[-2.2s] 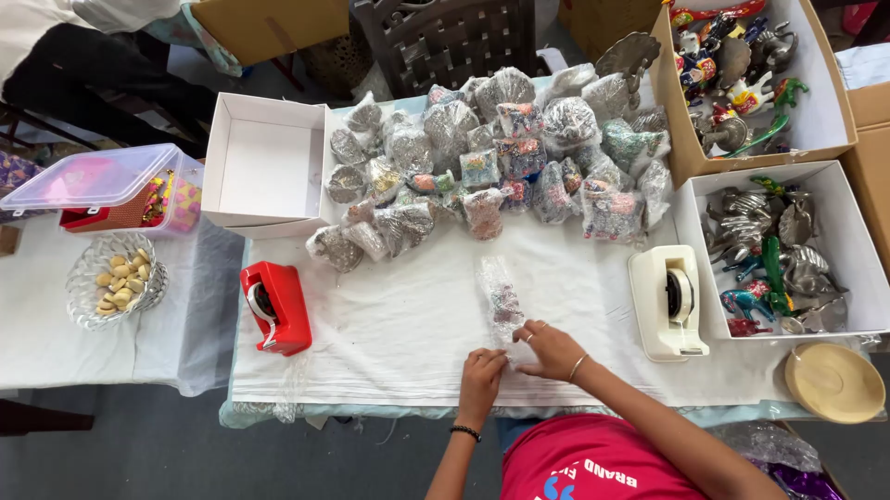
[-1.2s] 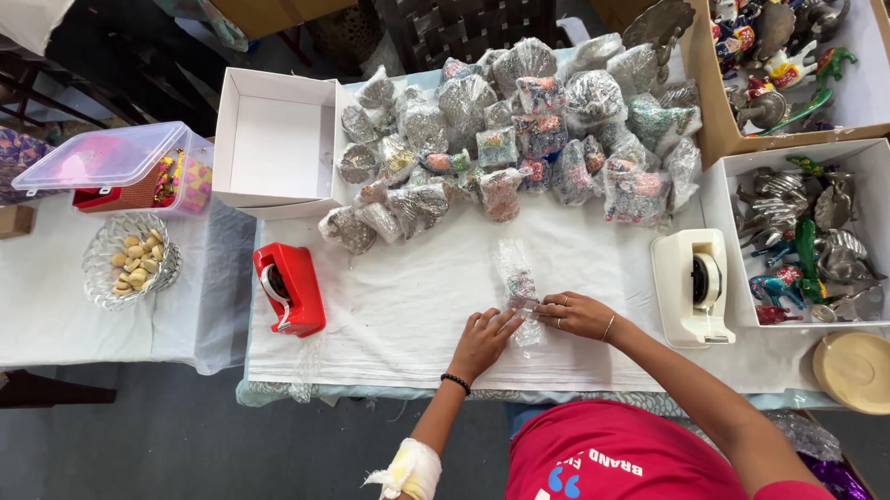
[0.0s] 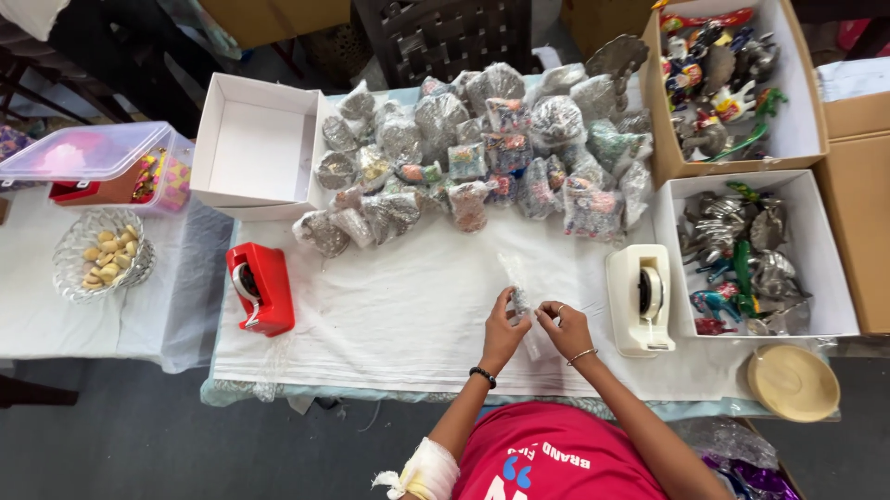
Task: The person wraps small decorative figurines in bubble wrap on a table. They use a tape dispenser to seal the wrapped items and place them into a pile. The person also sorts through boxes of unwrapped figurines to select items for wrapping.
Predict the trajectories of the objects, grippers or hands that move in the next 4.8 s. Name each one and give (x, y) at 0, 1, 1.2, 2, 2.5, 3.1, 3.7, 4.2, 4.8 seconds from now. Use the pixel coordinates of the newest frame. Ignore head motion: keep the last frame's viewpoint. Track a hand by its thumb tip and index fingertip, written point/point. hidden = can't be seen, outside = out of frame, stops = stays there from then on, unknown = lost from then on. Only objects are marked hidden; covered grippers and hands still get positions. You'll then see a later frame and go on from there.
small painted figurine: (516, 301) (550, 308) (537, 294) (497, 290) (487, 288) stops
small bubble wrap sheet: (519, 301) (551, 305) (538, 297) (508, 300) (498, 301) stops
left hand: (530, 316)/(513, 288) (551, 312)/(547, 308) (539, 304)/(530, 300) (496, 314)/(498, 305) (485, 313)/(497, 297) (494, 318)/(497, 292) (519, 334)/(515, 317) (518, 328)/(515, 316) (493, 299)/(493, 284)
right hand: (538, 312)/(540, 310) (555, 304)/(558, 299) (579, 289)/(581, 287) (527, 307)/(514, 304) (536, 329)/(524, 319) (533, 332)/(529, 327) (538, 330)/(535, 325) (531, 324)/(527, 314) (525, 316)/(522, 311)

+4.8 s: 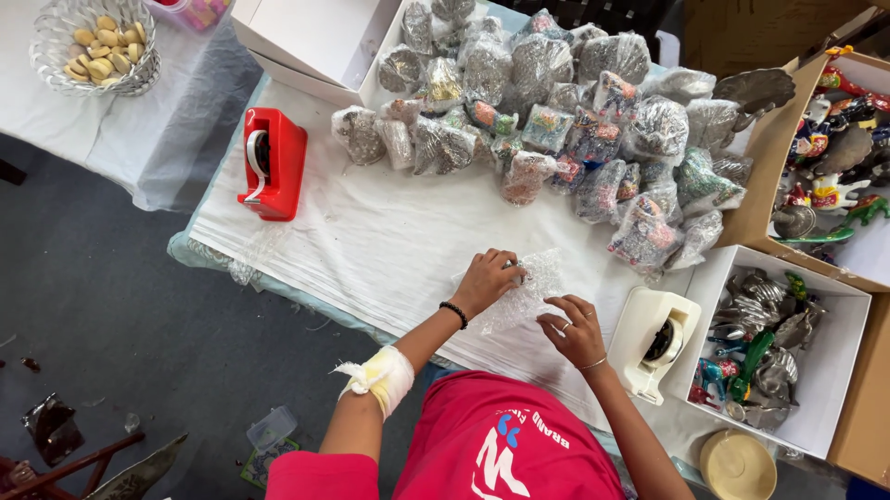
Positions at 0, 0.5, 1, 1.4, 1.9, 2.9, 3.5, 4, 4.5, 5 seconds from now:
small painted figurine: (515, 269) (520, 266) (512, 269) (508, 274) (507, 281) (530, 295) (518, 288) (547, 306) (537, 314) (536, 318)
small bubble wrap sheet: (521, 289) (520, 270) (512, 268) (506, 276) (504, 288) (531, 295) (521, 289) (551, 306) (537, 319) (542, 316)
left hand: (515, 288)/(523, 274) (513, 282)/(519, 273) (523, 285)/(508, 246) (508, 278)/(502, 265) (512, 281)/(501, 271) (528, 306)/(526, 301) (519, 302)/(501, 305) (539, 337)/(541, 321) (547, 337)/(548, 328) (539, 337)/(542, 324)
right hand: (543, 323)/(543, 317) (533, 282)/(532, 276) (516, 258)/(514, 255) (513, 254)/(515, 251) (513, 260)/(515, 257) (535, 286)/(538, 274) (583, 299)/(586, 292) (590, 284)/(578, 283) (553, 294)/(543, 279) (556, 304)/(541, 293)

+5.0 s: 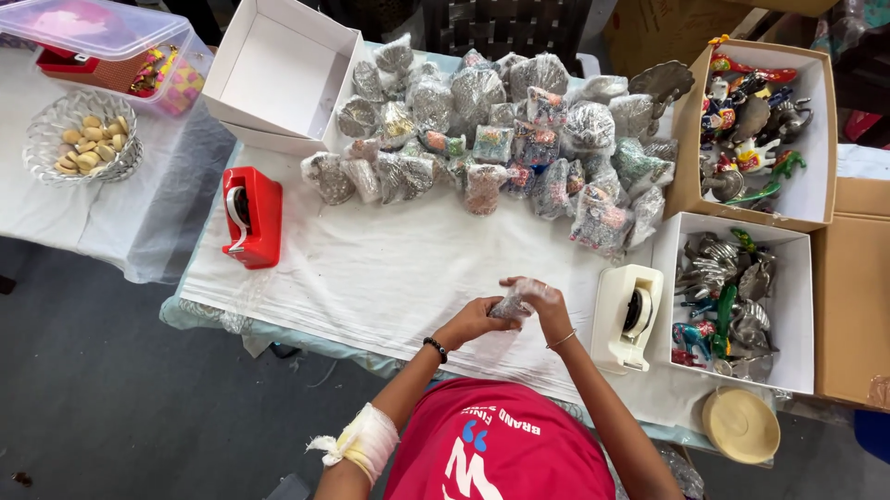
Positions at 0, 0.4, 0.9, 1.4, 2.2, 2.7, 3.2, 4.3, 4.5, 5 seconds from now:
small painted figurine: (510, 308) (505, 305) (498, 314) (499, 315) (497, 330) (487, 303) (488, 282) (502, 293) (507, 297) (516, 290)
small bubble wrap sheet: (515, 304) (512, 299) (504, 312) (500, 319) (494, 340) (490, 312) (489, 287) (505, 299) (510, 298) (518, 290)
left hand: (516, 324)/(518, 313) (512, 326)/(518, 308) (509, 332)/(513, 317) (506, 330)/(509, 320) (496, 310)/(509, 314) (493, 277)/(505, 283) (490, 258)/(501, 262) (509, 293)/(512, 268) (503, 284)/(510, 269) (508, 283)/(519, 273)
right hand: (524, 289)/(509, 283) (511, 299)/(504, 273) (505, 302)/(497, 280) (496, 316)/(496, 283) (501, 355)/(492, 297) (499, 349)/(510, 285) (500, 363)/(490, 331) (499, 317)/(492, 306) (499, 311)/(495, 297) (512, 293)/(511, 279)

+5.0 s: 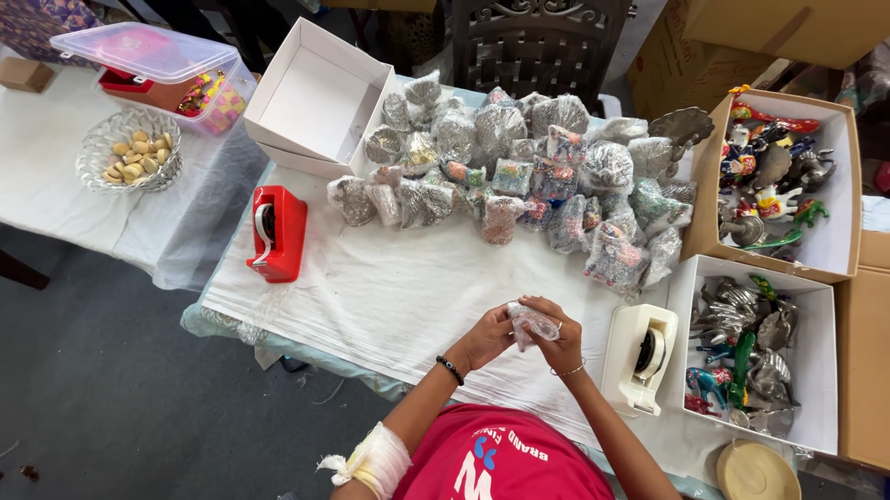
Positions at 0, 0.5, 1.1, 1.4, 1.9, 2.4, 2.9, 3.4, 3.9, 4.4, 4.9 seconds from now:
left hand: (520, 314)/(531, 305) (525, 315)/(536, 295) (524, 317)/(536, 287) (529, 317)/(538, 288) (529, 324)/(524, 293) (518, 344)/(510, 304) (518, 358)/(519, 321) (517, 368)/(513, 350) (513, 331)/(506, 331) (518, 341)/(515, 329) (517, 307)/(493, 277)
right hand: (523, 325)/(523, 310) (534, 315)/(532, 304) (532, 307)/(542, 280) (532, 306)/(540, 283) (541, 321)/(551, 297) (527, 327)/(537, 301) (528, 345)/(525, 335) (532, 356)/(532, 341) (534, 331)/(547, 321) (533, 335)/(533, 324) (528, 341)/(526, 330)

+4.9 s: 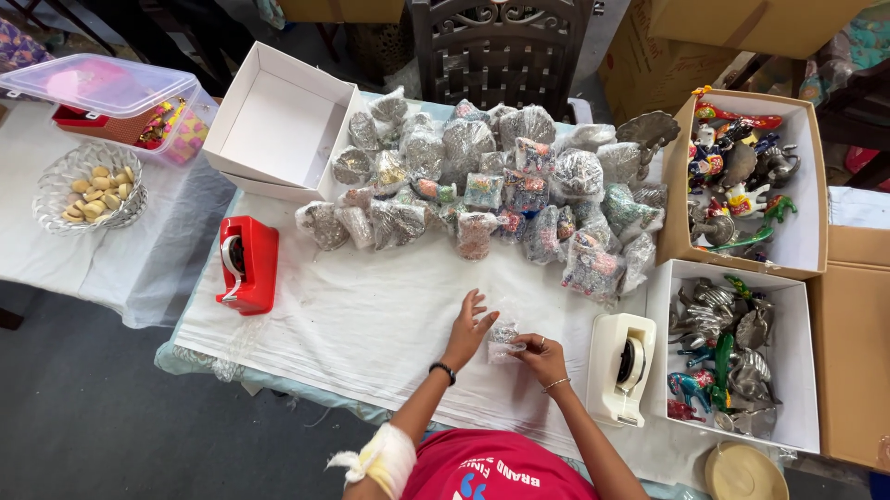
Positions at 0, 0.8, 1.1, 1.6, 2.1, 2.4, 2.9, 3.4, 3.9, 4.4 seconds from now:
small painted figurine: (503, 337) (509, 341) (511, 342) (504, 346) (502, 349) (495, 334) (524, 350) (495, 341) (439, 237) (427, 221)
small bubble wrap sheet: (503, 340) (509, 341) (511, 342) (504, 346) (502, 349) (495, 334) (524, 350) (495, 341) (439, 237) (427, 221)
left hand: (501, 319)/(476, 290) (496, 346)/(513, 331) (506, 358)/(509, 340) (502, 333)/(484, 310) (502, 338)/(474, 306) (505, 341)/(480, 309) (513, 357)/(513, 340) (497, 350)/(482, 324) (435, 253)/(428, 232) (395, 199)/(401, 183)
right hand: (514, 352)/(512, 341) (520, 352)/(517, 346) (517, 350)/(517, 339) (508, 328)/(514, 329) (499, 326)/(516, 334) (509, 310)/(517, 320) (521, 364)/(526, 339) (523, 371)/(511, 350) (522, 363)/(513, 346) (526, 355)/(520, 343)

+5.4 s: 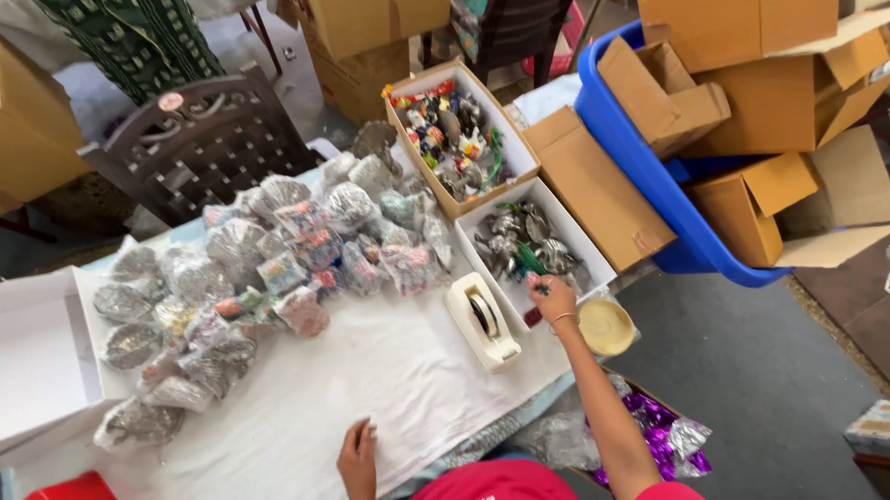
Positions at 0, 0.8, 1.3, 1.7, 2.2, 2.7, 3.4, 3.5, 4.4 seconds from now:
teal horse figurine: (540, 287) (379, 364) (371, 369) stops
clear plastic wrap piece: (563, 437) (568, 428) (553, 413) (528, 389) (381, 400) (389, 388) (314, 373) (304, 376) (272, 398)
left hand: (366, 425)/(366, 415) (378, 359)/(353, 359) (540, 407)/(536, 368) (522, 374)/(527, 369) (347, 400)/(366, 396) (388, 406)/(386, 373) (281, 401)/(271, 381) (277, 402)/(262, 391) (315, 408)/(317, 411)
right hand: (533, 287)/(536, 280) (582, 435)/(573, 407) (560, 410)/(555, 400) (560, 422)/(571, 359) (552, 422)/(550, 405) (446, 412)/(443, 389) (376, 335)/(374, 342) (369, 339)/(368, 346) (328, 408)/(334, 392)

